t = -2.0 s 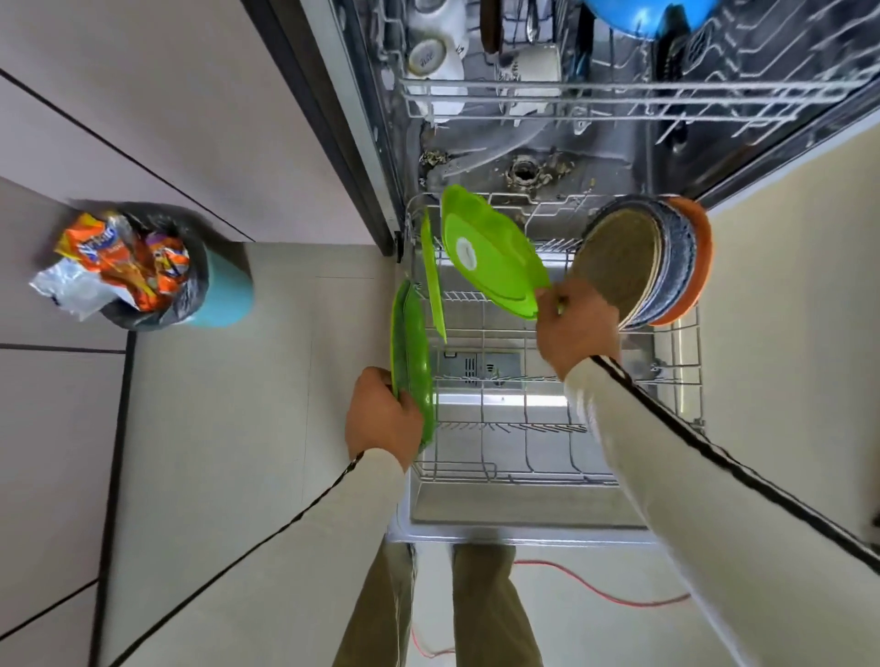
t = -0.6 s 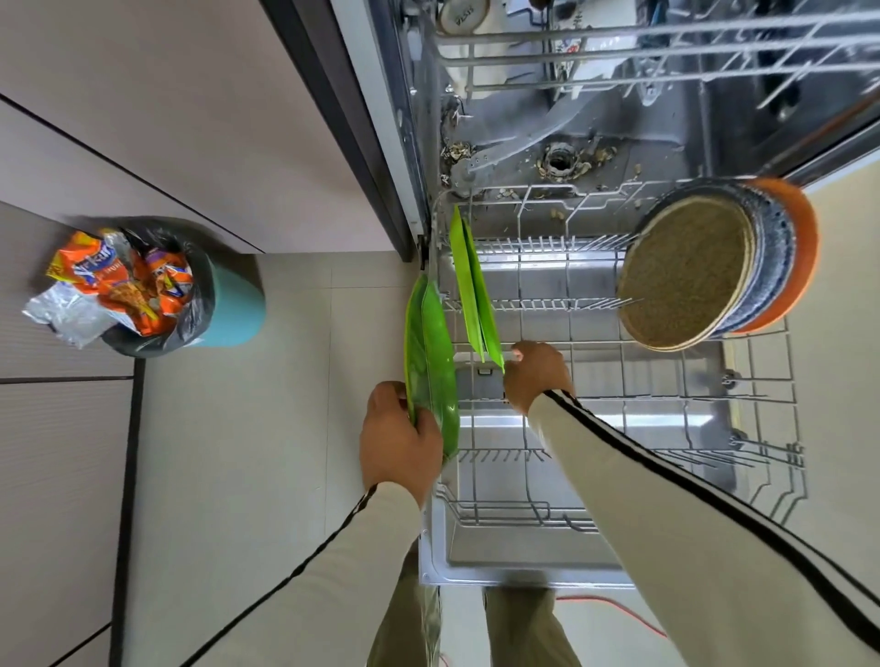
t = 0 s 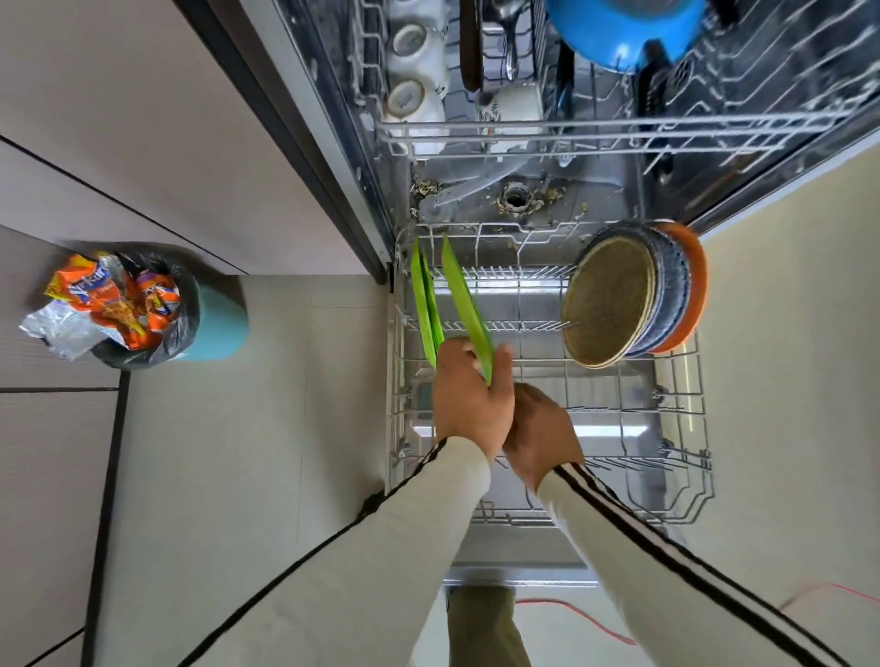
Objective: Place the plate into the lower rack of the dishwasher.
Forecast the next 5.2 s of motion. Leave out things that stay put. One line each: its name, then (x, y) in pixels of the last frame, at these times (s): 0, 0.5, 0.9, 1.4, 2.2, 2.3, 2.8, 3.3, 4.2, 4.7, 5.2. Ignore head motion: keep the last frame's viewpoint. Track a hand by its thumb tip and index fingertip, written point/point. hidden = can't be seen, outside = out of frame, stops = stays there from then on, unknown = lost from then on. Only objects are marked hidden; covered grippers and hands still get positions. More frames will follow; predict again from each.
green leaf-shaped plate: (466, 308) (462, 300) (464, 315) (459, 316) (454, 311) (448, 309) stops
left hand: (506, 345)/(483, 347) (413, 439)/(394, 376) (416, 451)/(401, 387) (418, 446)/(401, 385) (417, 446)/(403, 387) (415, 447)/(402, 388) (412, 454)/(400, 394) (303, 558)/(246, 464) unknown
right hand: (496, 414)/(498, 401) (472, 354)/(479, 354) (471, 357)/(477, 359) (470, 358)/(476, 361) (470, 349)/(472, 352) (459, 354)/(462, 358) (471, 397)/(479, 364) (385, 540)/(418, 450) unknown

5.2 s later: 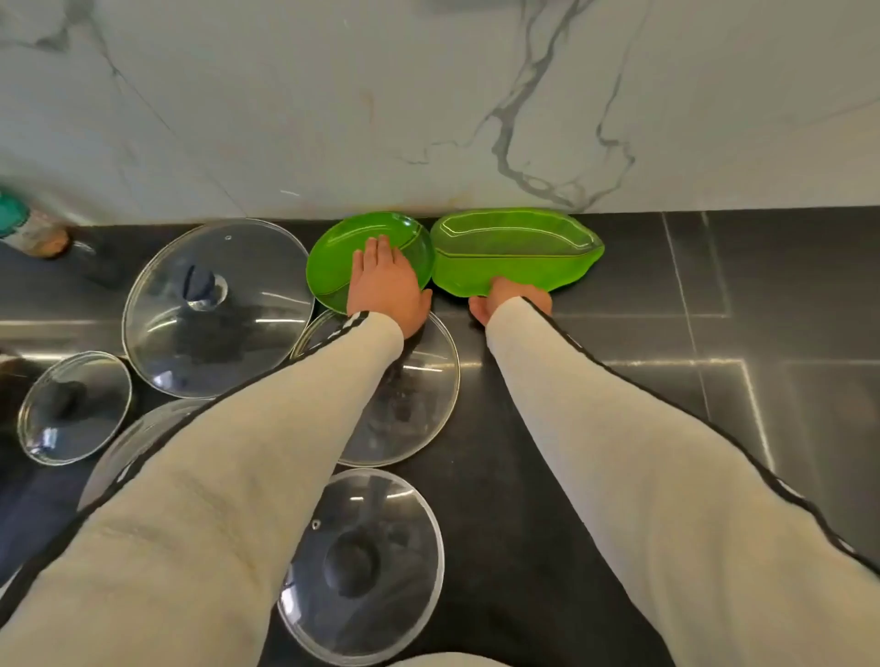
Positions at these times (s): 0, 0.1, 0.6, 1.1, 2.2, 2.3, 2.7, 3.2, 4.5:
round green plate: (369, 259) (368, 261) (408, 281) (540, 656) outside outside outside outside outside
green leaf-shaped plate: (514, 252) (515, 252) (573, 315) outside outside outside outside outside outside
left hand: (427, 287)/(389, 244) (420, 291)/(396, 258) (431, 342)/(439, 290) outside outside outside outside outside outside
right hand: (488, 289)/(503, 295) (491, 289)/(494, 298) (555, 360)/(543, 375) outside outside outside outside outside outside

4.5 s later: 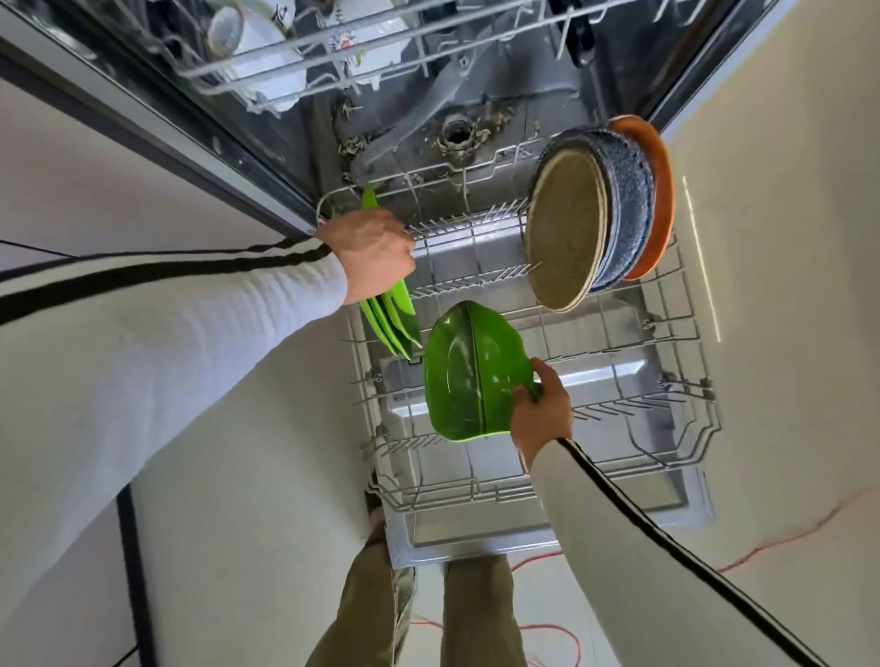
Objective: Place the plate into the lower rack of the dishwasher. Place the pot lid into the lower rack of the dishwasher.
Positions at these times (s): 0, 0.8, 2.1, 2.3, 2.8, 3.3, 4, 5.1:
green leaf-shaped plate: (476, 371) (488, 355) (444, 245) (431, 254) (427, 268) (434, 286) stops
left hand: (390, 262)/(389, 266) (407, 295)/(432, 258) (367, 372)/(334, 323) (370, 408)/(348, 337) (363, 389)/(351, 331) (374, 403)/(349, 342) outside unknown
right hand: (524, 390)/(529, 360) (535, 379)/(542, 351) (460, 304)/(475, 308) (447, 306)/(459, 308) (443, 314)/(451, 318) (454, 362)/(474, 317) outside unknown

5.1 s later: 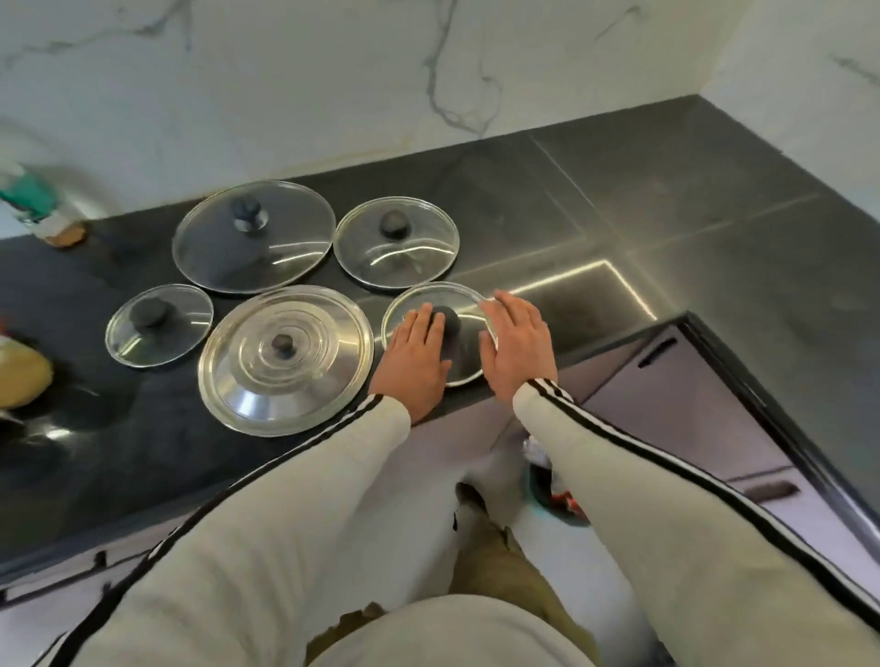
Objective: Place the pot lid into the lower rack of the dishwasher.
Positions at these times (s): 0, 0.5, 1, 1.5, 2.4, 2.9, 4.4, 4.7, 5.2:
smaller glass pot lid: (440, 333) (440, 333) (452, 343) (513, 463) outside outside outside outside outside
medium glass pot lid: (396, 242) (396, 242) (434, 233) (648, 426) outside outside outside outside outside
left hand: (446, 360)/(436, 312) (456, 326)/(443, 297) (464, 335)/(454, 305) (505, 490)/(537, 455) outside outside outside outside outside
right hand: (488, 337)/(488, 307) (397, 231)/(377, 206) (445, 243)/(425, 215) (653, 448)/(652, 412) outside outside outside outside outside

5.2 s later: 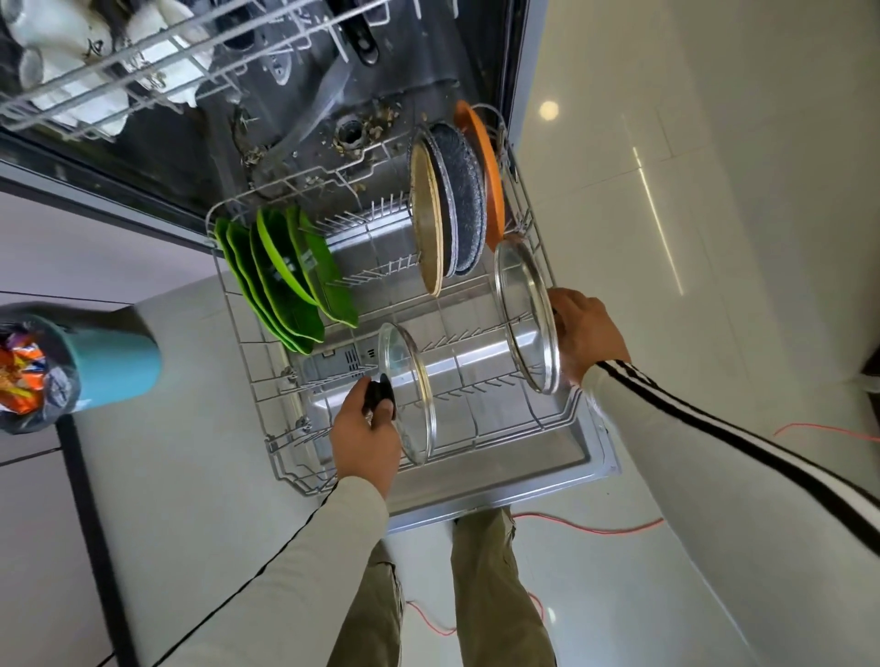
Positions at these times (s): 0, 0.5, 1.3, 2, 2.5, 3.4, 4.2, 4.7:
smaller glass pot lid: (406, 392) (402, 397) (421, 403) (446, 392) (491, 337) (475, 341) (466, 350) (466, 350)
left hand: (384, 402)/(372, 376) (378, 408)/(366, 381) (402, 416)/(401, 399) (369, 340)/(354, 310) (386, 440)/(378, 403) (364, 466)/(356, 420) outside unknown
right hand: (553, 326)/(542, 296) (553, 335)/(538, 290) (449, 467)/(463, 410) (485, 429)/(506, 433) (505, 396)/(509, 415) (463, 400)/(497, 409) outside unknown

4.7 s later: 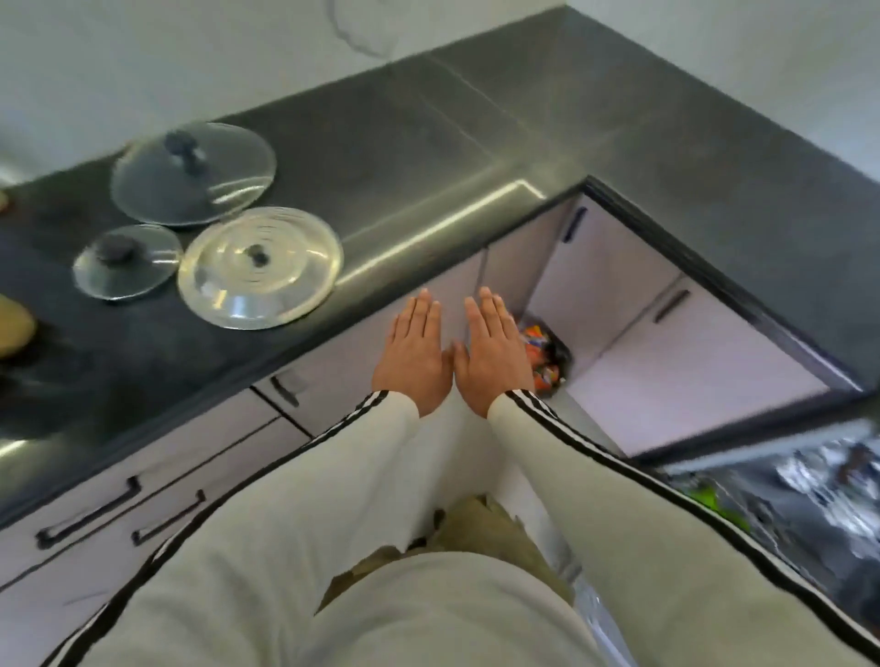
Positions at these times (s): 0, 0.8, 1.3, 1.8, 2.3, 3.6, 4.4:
steel pot lid: (260, 267) (260, 267) (264, 262) (271, 276) (351, 335) (700, 583) (737, 649)
large glass pot lid: (193, 172) (193, 172) (195, 168) (279, 151) (461, 258) outside outside
left hand: (448, 341)/(430, 299) (255, 230)/(254, 244) (259, 231)/(254, 243) (272, 258)/(269, 251) (357, 344)/(364, 317) (703, 583)/(706, 572) (742, 653)/(762, 648)
right hand: (457, 336)/(475, 294) (226, 172)/(217, 148) (188, 160)/(162, 153) (281, 140)/(261, 127) (478, 257)/(462, 238) outside outside

